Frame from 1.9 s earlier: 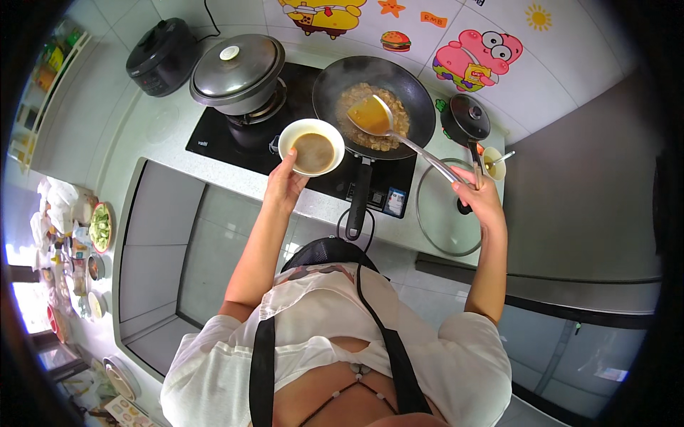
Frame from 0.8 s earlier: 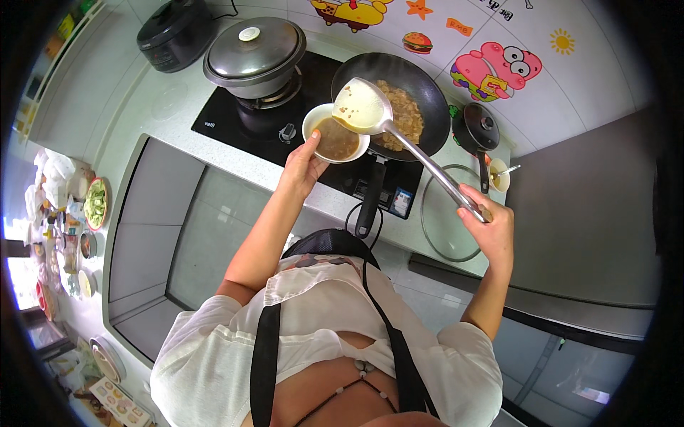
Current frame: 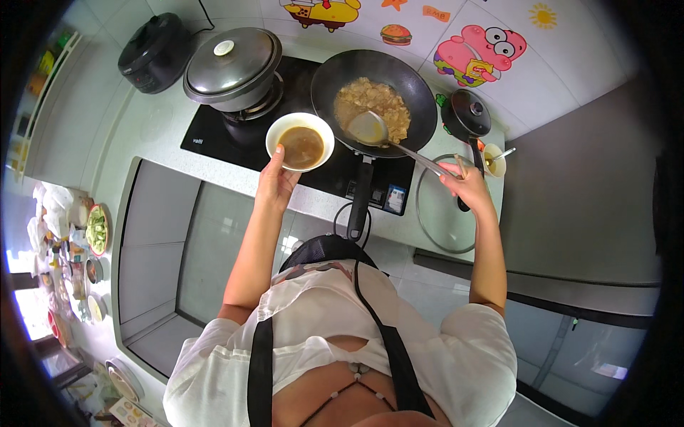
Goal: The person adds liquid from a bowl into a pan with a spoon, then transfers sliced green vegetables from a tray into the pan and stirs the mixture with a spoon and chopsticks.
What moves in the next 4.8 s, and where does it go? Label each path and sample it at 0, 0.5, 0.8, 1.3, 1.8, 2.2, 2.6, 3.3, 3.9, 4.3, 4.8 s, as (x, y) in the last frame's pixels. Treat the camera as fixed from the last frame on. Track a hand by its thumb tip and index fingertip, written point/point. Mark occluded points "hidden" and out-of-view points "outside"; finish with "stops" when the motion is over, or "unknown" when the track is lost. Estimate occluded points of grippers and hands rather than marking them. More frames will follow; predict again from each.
white bowl of brown broth: (299, 142) (295, 145) (296, 146) (300, 145) (307, 145) (313, 144) (315, 143) (316, 139) (301, 142) stops
long steel spatula: (398, 146) (399, 144) (399, 143) (389, 141) (398, 139) (402, 132) (381, 145) (386, 135) (395, 142) stops
pair of wooden chopsticks: (463, 173) (462, 166) (461, 165) (449, 168) (472, 183) (493, 197) (480, 201) (485, 202) (464, 176) (459, 171) (459, 170)
left hand: (278, 147)/(289, 149) (274, 151)/(285, 153) (274, 152)/(285, 154) (278, 150)/(288, 153) (285, 148)/(295, 151) (292, 146)/(301, 148) (291, 143)/(304, 145) (292, 140)/(306, 142) (279, 146)/(291, 149) (278, 148)/(290, 150) (275, 150)/(287, 152)
right hand: (442, 179)/(440, 166) (444, 174)/(441, 162) (442, 174)/(440, 162) (429, 176)/(427, 163) (449, 184)/(447, 169) (467, 190)/(464, 169) (450, 207)/(451, 183) (455, 205)/(458, 180) (441, 179)/(439, 166) stops

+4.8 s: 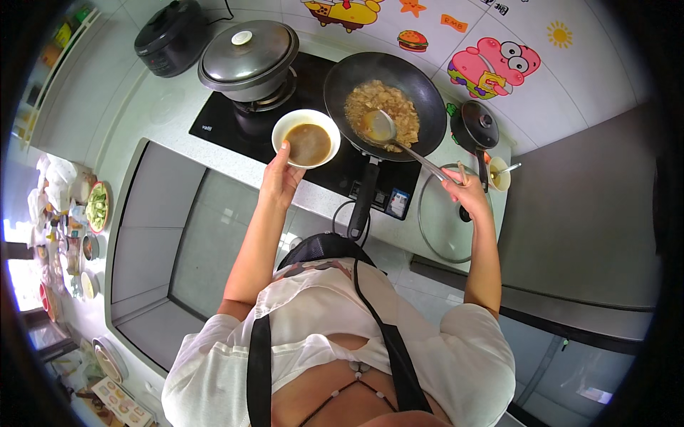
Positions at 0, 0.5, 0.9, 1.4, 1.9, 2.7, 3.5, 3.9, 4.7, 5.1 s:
white bowl of brown broth: (306, 139) (312, 140) (316, 142) (323, 140) (321, 139) (315, 136) (304, 139) (317, 141) (327, 141) (332, 143)
long steel spatula: (406, 148) (398, 144) (406, 142) (411, 133) (398, 138) (414, 149) (402, 147) (414, 140) (406, 145) (411, 141)
pair of wooden chopsticks: (464, 178) (452, 175) (469, 189) (497, 201) (487, 211) (474, 183) (461, 176) (491, 198) (491, 224) (494, 223)
left hand: (283, 143)/(294, 146) (290, 142)/(300, 146) (294, 143)/(303, 146) (302, 140)/(310, 142) (299, 137)/(311, 140) (293, 138)/(303, 141) (282, 141)/(293, 144) (294, 141)/(304, 144) (306, 141)/(316, 143) (311, 142)/(323, 145)
right hand: (443, 183)/(442, 171) (431, 180)/(431, 168) (446, 189)/(446, 174) (469, 199)/(468, 179) (458, 211)/(463, 185) (452, 190)/(453, 177) (439, 182)/(440, 171) (466, 200)/(465, 182) (466, 226)/(471, 200) (470, 224)/(476, 199)

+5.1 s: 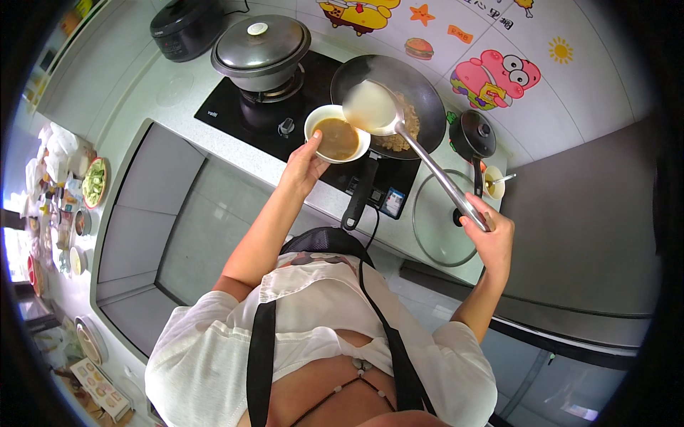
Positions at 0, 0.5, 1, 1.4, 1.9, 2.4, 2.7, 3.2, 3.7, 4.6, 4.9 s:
white bowl of brown broth: (337, 135) (346, 135) (315, 142) (262, 148) (177, 128) (134, 136) (130, 144) (131, 142) (112, 143) (112, 143) hidden
long steel spatula: (411, 141) (418, 134) (403, 143) (400, 150) (391, 129) (391, 129) hidden hidden hidden hidden hidden
pair of wooden chopsticks: (488, 220) (499, 220) (448, 211) (460, 243) (247, 113) (169, 110) (149, 121) (146, 122) (131, 121) (96, 300) (132, 377)
left hand: (316, 132)/(327, 138) (325, 132)/(334, 137) (293, 143)/(302, 147) (240, 152)/(254, 154) (161, 136)/(176, 136) (122, 148)/(132, 146) (121, 156)/(130, 152) (122, 151)/(131, 149) (108, 161)/(118, 160) (122, 344)/(123, 340) (175, 405)/(175, 404)
right hand: (466, 221)/(472, 196) (472, 214)/(478, 194) (436, 180)/(434, 173) (435, 188)/(443, 181) (230, 117)/(235, 113) (162, 119)/(163, 121) (148, 126)/(145, 126) (145, 129)/(144, 128) (128, 131)/(132, 129) (103, 310)/(106, 309) (139, 382)/(141, 380)

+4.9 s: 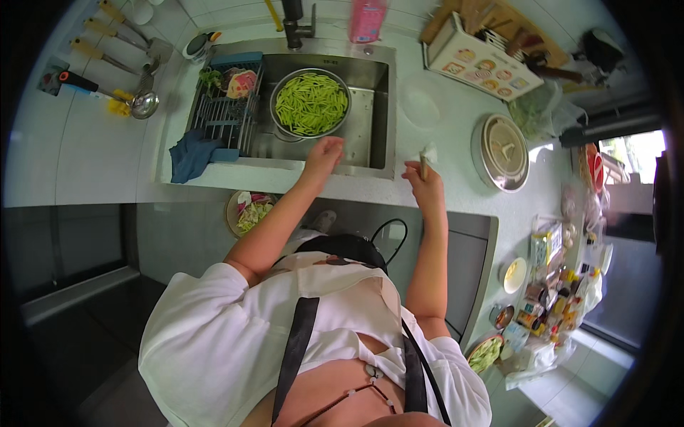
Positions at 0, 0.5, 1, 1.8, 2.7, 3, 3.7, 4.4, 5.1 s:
pair of wooden chopsticks: (424, 171) (356, 111) (355, 115) (362, 100) (379, 67) (373, 116) (376, 133) (377, 150) (382, 144)
metal mesh strainer of green vegetable stalks: (311, 104) (311, 104) (313, 106) (311, 87) (313, 63) (321, 108) (322, 126) (320, 104) (324, 108)
left hand: (341, 145)/(343, 142) (274, 128)/(272, 126) (284, 117)/(275, 116) (269, 92)/(262, 100) (257, 73)/(250, 80) (269, 113)/(264, 119) (285, 148)/(285, 140) (278, 128)/(277, 112) (289, 131)/(285, 114)
right hand: (410, 170)/(408, 167) (344, 115)/(347, 118) (348, 119)/(361, 119) (359, 105)/(369, 103) (376, 75)/(388, 73) (373, 122)/(382, 117) (368, 138)/(379, 132) (372, 127)/(379, 112) (376, 126)/(381, 112)

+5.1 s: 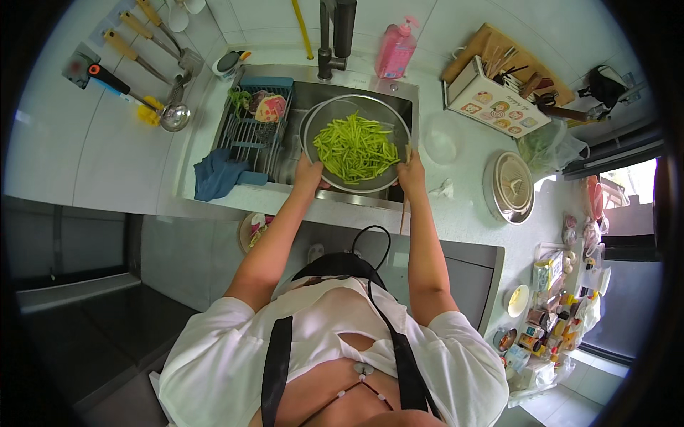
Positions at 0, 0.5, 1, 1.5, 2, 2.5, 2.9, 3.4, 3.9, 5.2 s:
metal mesh strainer of green vegetable stalks: (357, 144) (358, 138) (353, 142) (355, 130) (349, 139) (364, 144) (355, 138) (356, 140) stops
left hand: (323, 163)/(318, 146) (317, 162)/(314, 142) (316, 162)/(313, 145) (316, 161)/(313, 143) (313, 163)/(310, 148) (327, 159)/(324, 147) (317, 161)/(313, 145) (316, 170)/(313, 154) (319, 167)/(316, 155) (316, 161)/(301, 137)

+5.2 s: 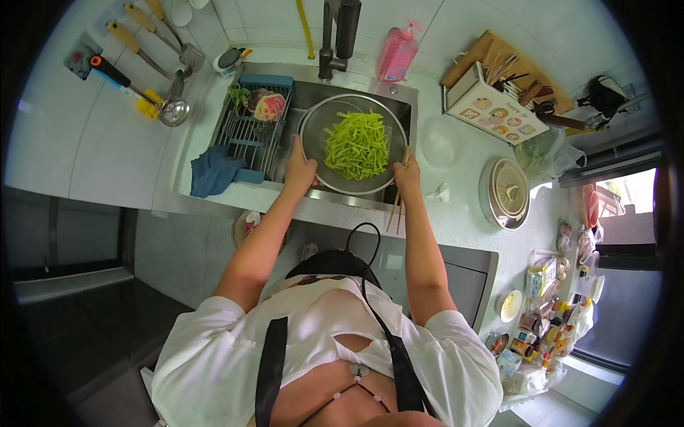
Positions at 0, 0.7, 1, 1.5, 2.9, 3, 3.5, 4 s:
pair of wooden chopsticks: (401, 184) (404, 177) (402, 178) (402, 177) (390, 171) (394, 171) (398, 171) (392, 170)
metal mesh strainer of green vegetable stalks: (353, 144) (351, 138) (348, 139) (347, 141) (338, 130) (338, 130) (344, 137) (339, 133)
left hand: (314, 159)/(299, 134) (308, 162)/(291, 135) (306, 165)/(289, 138) (303, 164)/(288, 137) (291, 156)/(277, 129) (291, 156)/(275, 126) (301, 161)/(285, 135) (295, 156)/(279, 129)
right hand: (399, 163)/(403, 150) (400, 158)/(409, 140) (398, 158)/(406, 140) (398, 159)/(407, 140) (388, 153)/(398, 133) (389, 153)/(400, 133) (394, 150)/(403, 131) (388, 152)/(398, 134)

